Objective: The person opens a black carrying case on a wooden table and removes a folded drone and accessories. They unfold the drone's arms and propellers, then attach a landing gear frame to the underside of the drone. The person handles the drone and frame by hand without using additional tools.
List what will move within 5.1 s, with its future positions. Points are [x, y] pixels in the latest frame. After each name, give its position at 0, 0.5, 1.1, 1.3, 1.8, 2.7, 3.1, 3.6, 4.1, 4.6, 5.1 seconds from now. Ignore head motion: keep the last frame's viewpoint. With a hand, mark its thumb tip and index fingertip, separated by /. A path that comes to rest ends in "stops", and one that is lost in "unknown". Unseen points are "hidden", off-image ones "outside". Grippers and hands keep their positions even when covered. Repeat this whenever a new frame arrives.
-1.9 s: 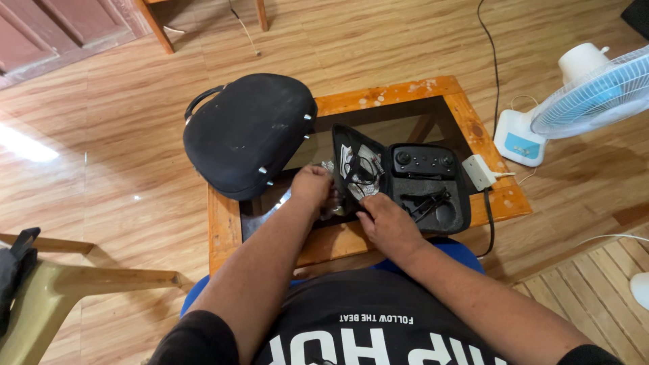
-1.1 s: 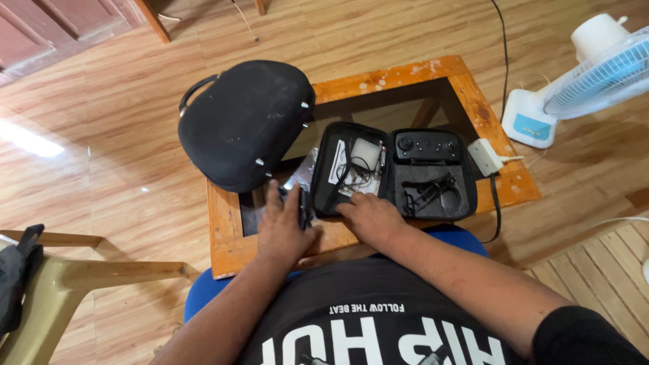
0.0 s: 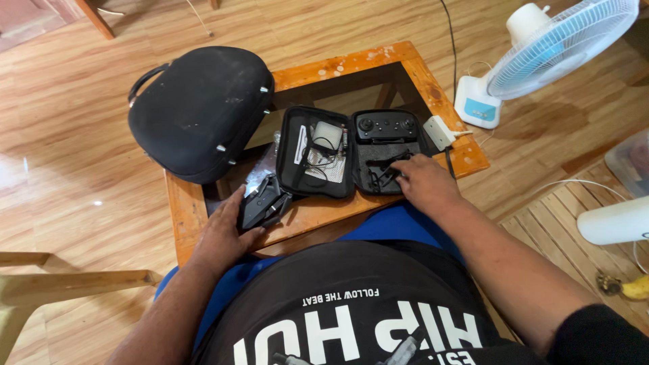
black folding drone: [264, 204] [259, 206] [255, 206] [257, 205] [256, 208] [272, 191] [284, 239] [276, 248] [277, 241] [279, 254] [289, 257]
left hand: [260, 233]/[240, 184] [257, 233]/[239, 192] [251, 231]/[233, 191] [249, 231]/[232, 192] [259, 235]/[234, 196] [247, 223]/[243, 191] [233, 267]/[260, 194] [264, 262]/[285, 215] [246, 244]/[287, 211] [249, 248]/[288, 218] [272, 241]/[299, 223]
right hand: [400, 180]/[395, 166] [392, 167]/[383, 160] [391, 170]/[391, 164] [395, 170]/[395, 165] [406, 167]/[405, 153] [342, 192]/[335, 161] [347, 229]/[336, 202] [342, 257]/[328, 219] [313, 302]/[319, 236] [339, 322]/[318, 250] [338, 226]/[326, 192]

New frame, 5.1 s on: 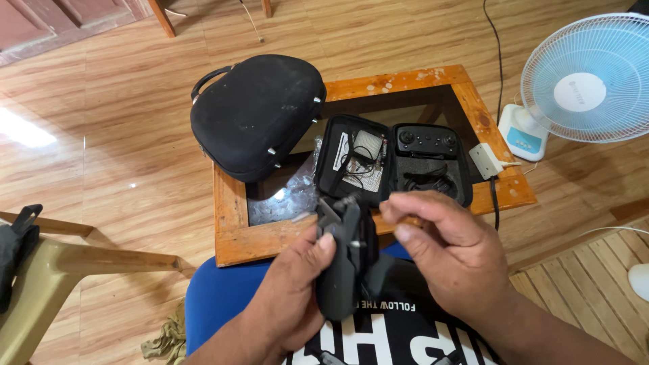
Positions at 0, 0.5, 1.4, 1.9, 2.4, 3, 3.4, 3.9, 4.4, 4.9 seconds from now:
black folding drone: [344, 257] [349, 263] [326, 248] [332, 251] [330, 252] [330, 235] [324, 168] [287, 184] [289, 195] [312, 208]
left hand: [332, 238]/[354, 225] [337, 245]/[355, 226] [305, 252]/[317, 211] [325, 257]/[317, 203] [330, 248]/[332, 220] [333, 238]/[323, 196] [273, 205]/[290, 165] [281, 217]/[269, 153] [269, 192]/[309, 184] [300, 217]/[327, 204]
right hand: [398, 231]/[392, 197] [396, 225]/[388, 203] [384, 259]/[364, 252] [398, 250]/[375, 245] [442, 198]/[412, 194] [410, 178]/[389, 172] [410, 180]/[403, 170] [363, 238]/[365, 215] [378, 244]/[370, 211] [359, 276]/[358, 225]

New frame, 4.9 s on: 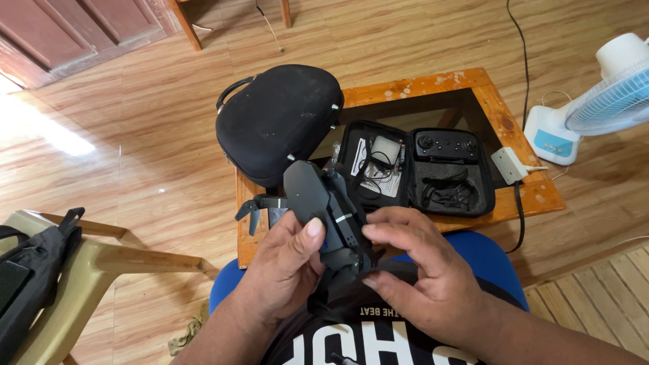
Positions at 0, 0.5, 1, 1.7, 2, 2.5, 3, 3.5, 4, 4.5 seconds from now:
black folding drone: [324, 215] [323, 226] [334, 263] [338, 251] [338, 239] [317, 222] [333, 237] [337, 227] [306, 199] [311, 197]
left hand: [313, 224]/[339, 211] [301, 228]/[332, 207] [311, 248]/[353, 234] [323, 238]/[344, 240] [320, 224]/[339, 238] [301, 213]/[333, 222] [316, 229]/[339, 232] [331, 226]/[346, 227] [301, 198]/[316, 205] [303, 206]/[313, 195]
right hand: [371, 283]/[369, 232] [388, 273]/[377, 243] [381, 256]/[365, 220] [387, 243]/[375, 218] [380, 233]/[364, 202] [360, 283]/[362, 264] [419, 191]/[408, 175] [374, 208]/[361, 181] [396, 211]/[393, 175] [393, 209]/[394, 182]

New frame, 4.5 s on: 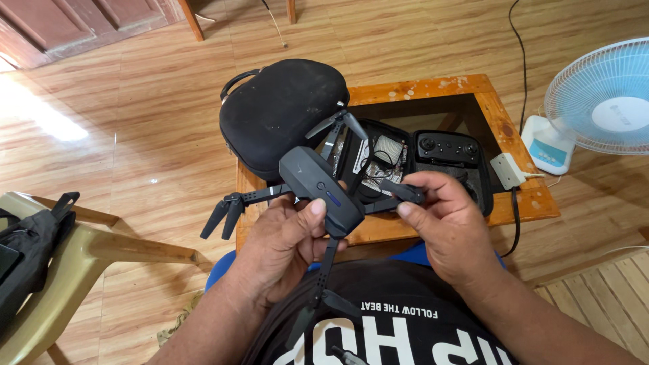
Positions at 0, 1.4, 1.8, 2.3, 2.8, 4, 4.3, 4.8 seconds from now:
black folding drone: [320, 191] [312, 187] [305, 189] [312, 195] [325, 204] [308, 182] [302, 181] [296, 177]
left hand: [315, 199]/[322, 190] [301, 200]/[322, 181] [292, 205]/[314, 182] [292, 208]/[330, 193] [304, 213]/[336, 199] [297, 195]/[312, 172] [299, 197]/[306, 192] [287, 193]/[305, 176]
right hand: [402, 207]/[403, 180] [396, 225]/[391, 194] [394, 240]/[394, 212] [424, 231]/[405, 176] [417, 240]/[382, 165] [431, 206]/[415, 177] [422, 206]/[414, 172] [400, 222]/[387, 203]

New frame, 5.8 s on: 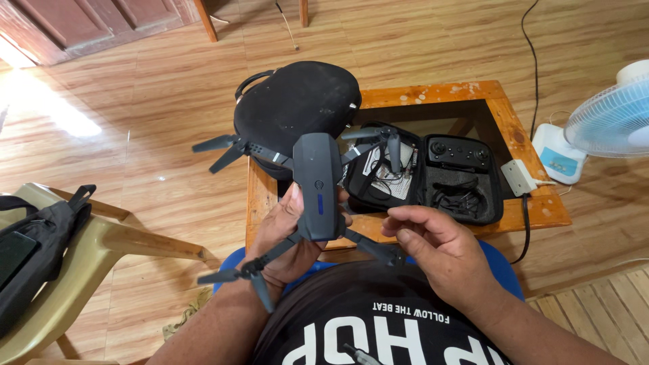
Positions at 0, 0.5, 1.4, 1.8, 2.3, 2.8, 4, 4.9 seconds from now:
black folding drone: [318, 187] [314, 184] [318, 179] [323, 184] [321, 184] [311, 173] [302, 171] [348, 205]
left hand: [296, 188]/[327, 182] [295, 193]/[323, 172] [295, 186]/[325, 165] [302, 185]/[330, 173] [302, 188]/[327, 174] [304, 189]/[315, 175] [309, 189]/[306, 169] [352, 222]/[338, 185]
right hand: [403, 237]/[391, 215] [402, 259]/[388, 221] [399, 250]/[393, 213] [388, 245]/[386, 218] [387, 247]/[388, 217] [419, 233]/[438, 178] [405, 252]/[392, 224] [434, 212]/[414, 190]

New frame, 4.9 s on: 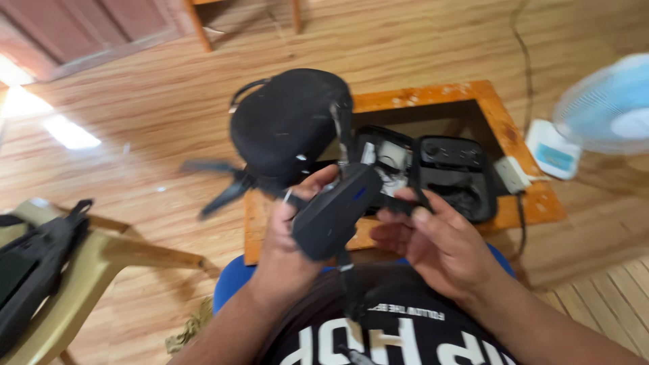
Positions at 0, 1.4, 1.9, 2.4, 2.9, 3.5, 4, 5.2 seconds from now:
black folding drone: [337, 210] [265, 177] [308, 191] [306, 197] [319, 199] [308, 215] [311, 222] [311, 216]
black landing gear frame: hidden hidden hidden [473, 191] [506, 186] [505, 219] [472, 229] [461, 243]
left hand: [341, 227]/[326, 191] [270, 182]/[292, 163] [305, 199]/[335, 189] [309, 215]/[339, 178] [310, 226]/[347, 186] [302, 246]/[340, 206] [318, 255]/[347, 208] [311, 226]/[342, 213]
right hand: [421, 214]/[401, 193] [486, 186]/[487, 178] [453, 208]/[462, 202] [482, 187]/[478, 182] [517, 183]/[492, 181] [508, 228]/[488, 203] [469, 256]/[461, 202] [458, 266]/[452, 221]

